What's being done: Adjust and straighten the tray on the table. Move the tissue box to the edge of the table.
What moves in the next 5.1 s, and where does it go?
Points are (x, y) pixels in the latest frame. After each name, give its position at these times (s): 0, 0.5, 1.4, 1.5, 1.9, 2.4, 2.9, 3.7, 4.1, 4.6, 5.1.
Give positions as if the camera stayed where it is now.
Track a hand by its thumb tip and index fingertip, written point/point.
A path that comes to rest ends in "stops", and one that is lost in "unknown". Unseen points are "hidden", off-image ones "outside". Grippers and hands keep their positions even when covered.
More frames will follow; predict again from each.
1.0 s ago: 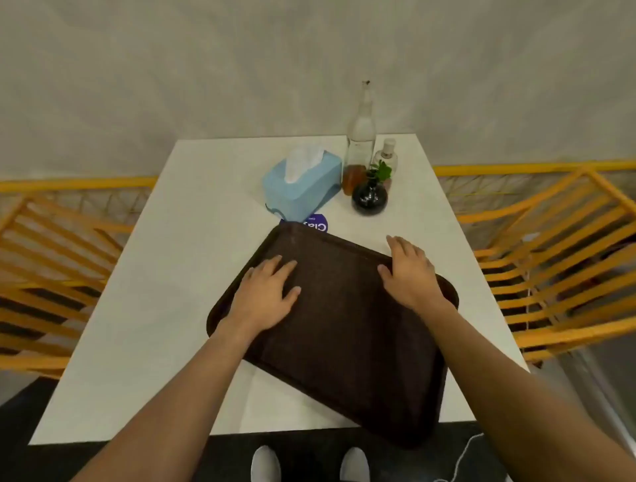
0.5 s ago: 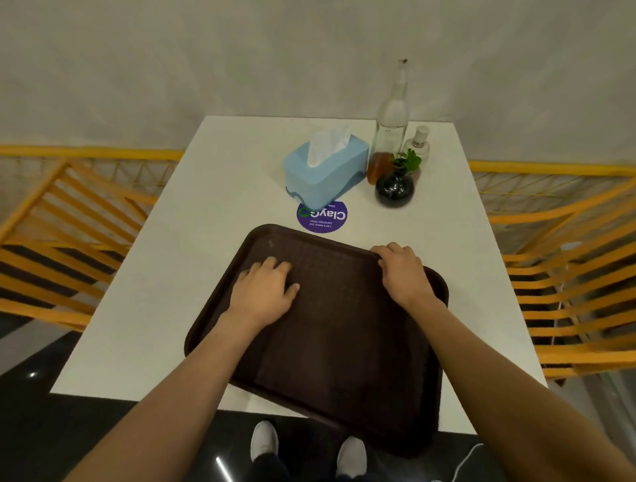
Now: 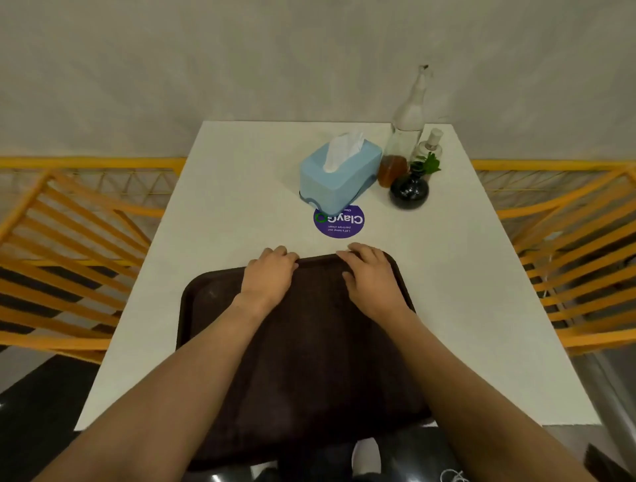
dark brown tray: (303, 348) (270, 335) (236, 326) (232, 320) (230, 288) (229, 274) (232, 258) (229, 256) (227, 256) (226, 238) (226, 238)
left hand: (294, 264)/(291, 262) (248, 252)/(247, 251) (173, 268)/(172, 269) (163, 269)/(162, 271) (146, 270)/(148, 262) (147, 253)/(153, 246) (155, 245)/(154, 225) (156, 243)/(156, 226) (156, 242)/(155, 224) (199, 217)/(196, 195) (334, 199)/(295, 156)
right hand: (348, 272)/(342, 250) (369, 276)/(368, 262) (318, 298)/(336, 281) (306, 293)/(320, 267) (295, 251)/(298, 234) (290, 238)/(300, 225) (293, 243)/(296, 224) (289, 239)/(301, 218) (289, 239)/(301, 218) (307, 222)/(317, 217) (354, 166)/(369, 153)

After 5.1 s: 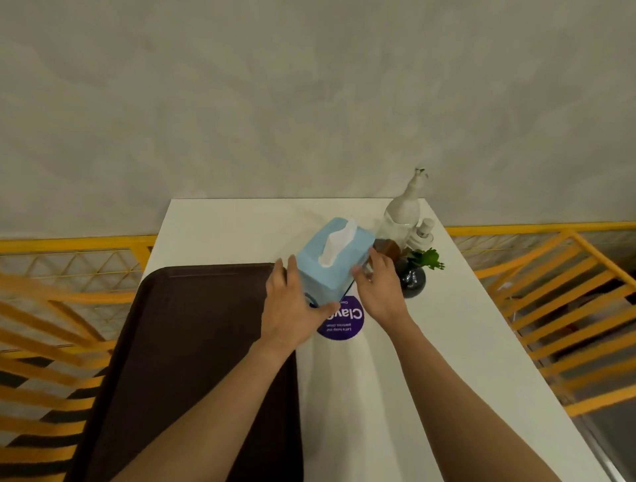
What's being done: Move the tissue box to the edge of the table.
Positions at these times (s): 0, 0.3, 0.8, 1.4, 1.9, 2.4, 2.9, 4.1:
light blue tissue box: (334, 260) (332, 253) (324, 232) (305, 230) (260, 231) (222, 225) (210, 209) (209, 202)
left hand: (340, 306)/(291, 255) (349, 288)/(304, 249) (334, 255)/(297, 224) (279, 243)/(270, 211) (240, 236)/(219, 215) (196, 229)/(179, 213) (180, 210)/(167, 195) (180, 205)/(168, 193)
right hand: (355, 263)/(367, 247) (349, 254)/(368, 238) (339, 231)/(359, 218) (322, 219)/(347, 213) (275, 238)/(288, 219) (238, 228)/(250, 210) (222, 211)/(236, 195) (221, 204)/(235, 189)

